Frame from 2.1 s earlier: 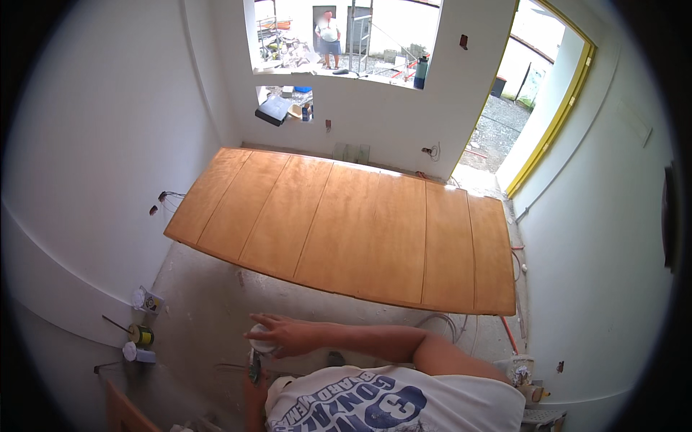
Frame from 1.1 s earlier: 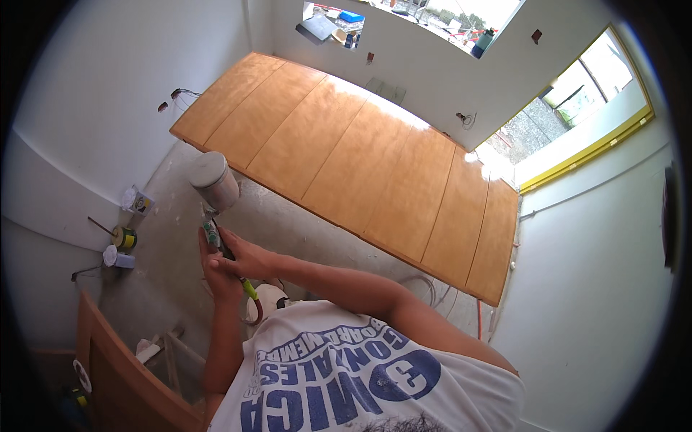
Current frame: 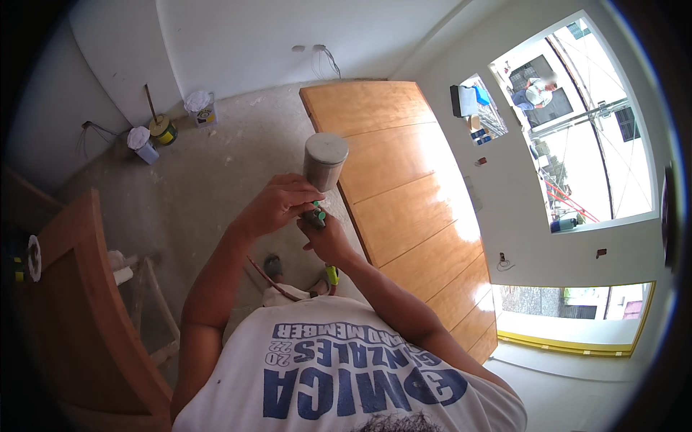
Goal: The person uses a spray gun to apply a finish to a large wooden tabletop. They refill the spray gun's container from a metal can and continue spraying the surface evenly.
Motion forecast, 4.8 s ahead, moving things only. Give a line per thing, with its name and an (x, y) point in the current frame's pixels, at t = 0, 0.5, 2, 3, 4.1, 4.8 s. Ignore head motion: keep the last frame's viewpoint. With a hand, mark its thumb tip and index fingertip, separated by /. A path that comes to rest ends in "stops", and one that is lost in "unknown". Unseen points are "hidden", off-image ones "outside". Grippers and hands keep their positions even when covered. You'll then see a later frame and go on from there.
metal spray gun with cup: (319, 197) (308, 179) (348, 62) (346, 65) (273, 68) (351, 49)
red air hose: (283, 292) (280, 263) (343, 176) (342, 103) (258, 148) (312, 174)
left hand: (311, 208)/(319, 196) (293, 187)/(297, 170) (229, 228)/(222, 246) (328, 62)/(315, 51) (239, 75)/(233, 66) (211, 214)/(206, 228)
right hand: (301, 222)/(303, 213) (293, 207)/(297, 197) (345, 72)/(347, 74) (340, 73)/(342, 72) (257, 84)/(269, 76) (340, 61)/(344, 65)

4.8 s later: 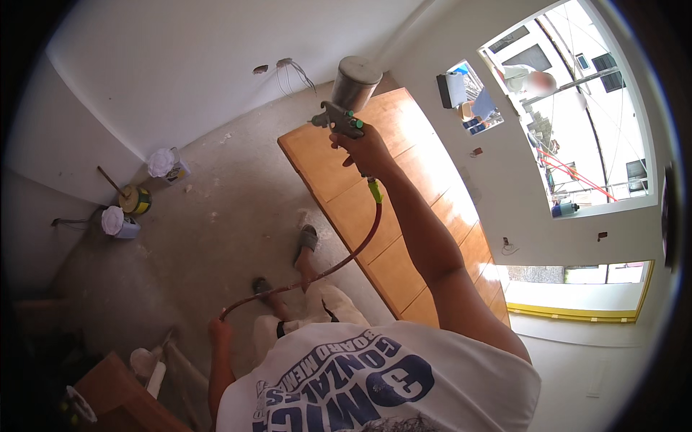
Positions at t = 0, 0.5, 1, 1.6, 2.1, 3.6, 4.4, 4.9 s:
metal spray gun with cup: (344, 111) (366, 102) (431, 78) (399, 94) (329, 133) (402, 109) (315, 249) (362, 281)
red air hose: (324, 274) (365, 223) (408, 152) (386, 190) (343, 252) (390, 219) (384, 406) (384, 406)
left hand: (224, 312)/(224, 323) (258, 259)/(247, 270) (342, 162)/(331, 165) (277, 202)/(270, 205) (233, 270)/(228, 269) (284, 224)/(277, 225) (291, 279)/(291, 256) (356, 300)/(359, 275)
right hand: (333, 136)/(336, 136) (364, 118)/(365, 113) (424, 85)/(426, 82) (396, 107)/(397, 108) (333, 150)/(331, 149) (398, 125)/(398, 124) (297, 312)/(293, 277) (326, 334)/(330, 309)

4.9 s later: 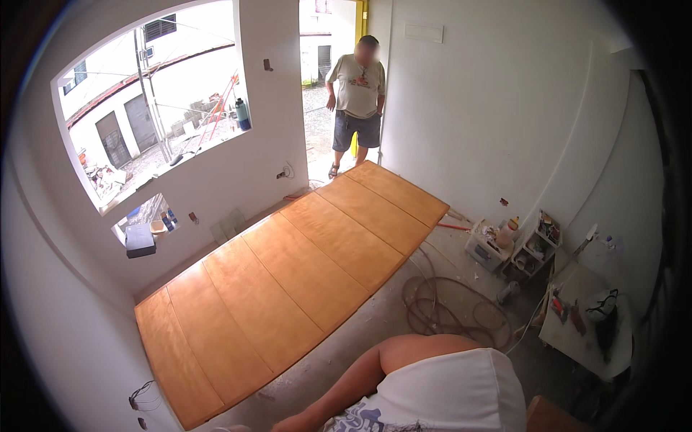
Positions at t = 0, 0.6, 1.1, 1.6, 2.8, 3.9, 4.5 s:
metal spray gun with cup: (236, 429) (282, 418) (266, 416) (166, 378) (169, 418) (132, 280) (164, 376)
red air hose: (449, 308) (449, 308) (323, 423) (307, 423) (279, 423) (186, 338) (248, 392)
left hand: outside (279, 416)/(258, 421) (248, 424)/(232, 420) (328, 431)/(324, 428) outside (220, 415)/(227, 420) outside
right hand: outside (326, 428)/(296, 426) (306, 423)/(282, 421) (189, 405)/(184, 394) (182, 421)/(182, 415) (138, 287)/(135, 282) (174, 380)/(175, 377)

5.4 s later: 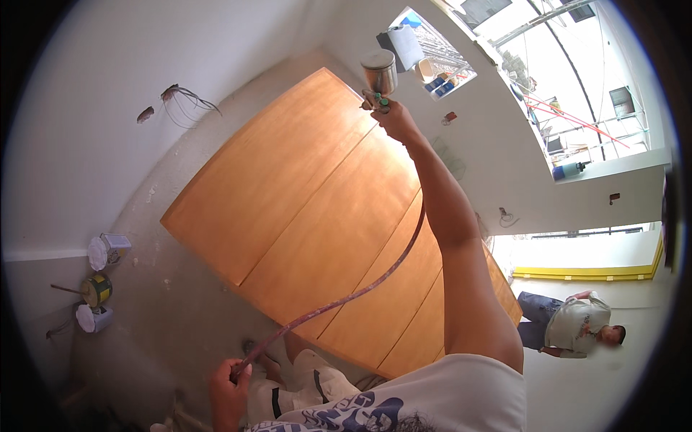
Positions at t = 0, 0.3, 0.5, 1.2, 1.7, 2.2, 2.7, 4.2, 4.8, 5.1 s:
metal spray gun with cup: (377, 93) (402, 83) (380, 106) (241, 294) (366, 141) (419, 106) (326, 225) (411, 171) (308, 336) (386, 225)
red air hose: (357, 294) (364, 271) (361, 308) (318, 411) (373, 337) (382, 292) (353, 398) (395, 355) (360, 420) (386, 382)
left hand: (249, 369)/(242, 367) (251, 357)/(245, 356) (232, 360)/(226, 360) (206, 413)/(200, 412) (254, 385)/(243, 378) (263, 363)/(254, 355) (228, 408)/(219, 404) (272, 388)/(262, 380) (253, 426)/(243, 423) (286, 411)/(277, 404)
right hand: (372, 114)/(376, 103) (396, 101)/(399, 89) (376, 130)/(378, 120) (259, 322)/(258, 310) (366, 168)/(366, 155) (412, 123)/(415, 110) (332, 257)/(333, 245) (408, 199)/(407, 187) (325, 358)/(321, 346) (389, 255)/(386, 241)

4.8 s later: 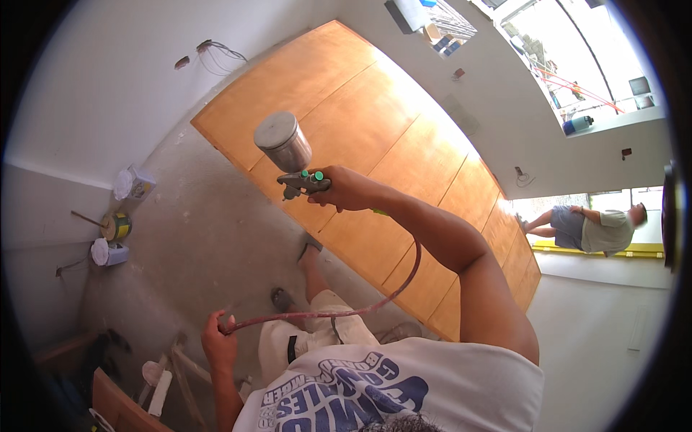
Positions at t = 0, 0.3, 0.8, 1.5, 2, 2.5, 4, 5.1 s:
metal spray gun with cup: (296, 173) (374, 101) (434, 57) (343, 169) (388, 123) (447, 67) (448, 89) (358, 247)
red air hose: (351, 312) (383, 261) (407, 186) (375, 324) (397, 286) (416, 200) (422, 227) (390, 373)
left hand: (233, 321)/(223, 316) (270, 297)/(261, 286) (313, 232)/(309, 227) (257, 329)/(248, 324) (284, 312)/(274, 304) (314, 261)/(310, 246) (310, 277)/(305, 261) (270, 361)/(261, 355)
right hand: (311, 199)/(309, 193) (378, 125)/(377, 118) (432, 72)/(433, 62) (353, 197)/(351, 190) (392, 147)/(391, 140) (443, 81)/(444, 71) (443, 104)/(445, 97) (374, 271)/(367, 260)

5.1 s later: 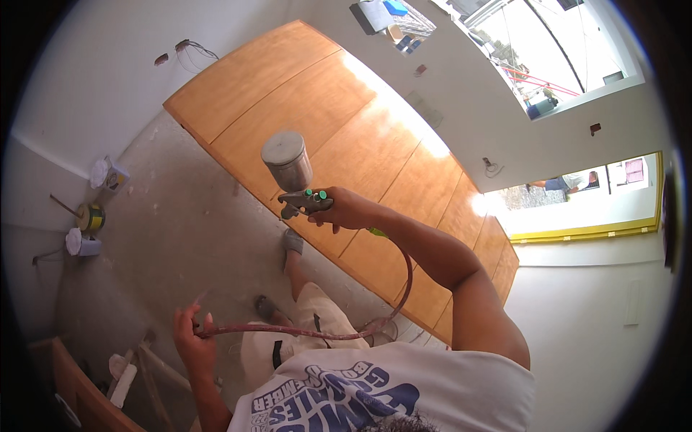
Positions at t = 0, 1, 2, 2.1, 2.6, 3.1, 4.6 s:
metal spray gun with cup: (297, 192) (411, 86) (403, 115) (414, 102) (426, 100) (366, 204) (397, 211)
red air hose: (341, 337) (396, 220) (403, 255) (405, 239) (414, 242) (399, 337) (406, 335)
left hand: (210, 319)/(199, 310) (269, 253)/(260, 242) (297, 290)/(287, 276) (308, 285)/(299, 271) (302, 280)/(293, 266) (286, 345)/(275, 337) (284, 317)/(276, 304)
right hand: (314, 216)/(309, 209) (410, 102)/(411, 100) (402, 134)/(401, 126) (411, 117)/(412, 109) (424, 116)/(424, 110) (376, 228)/(374, 223) (410, 230)/(405, 227)

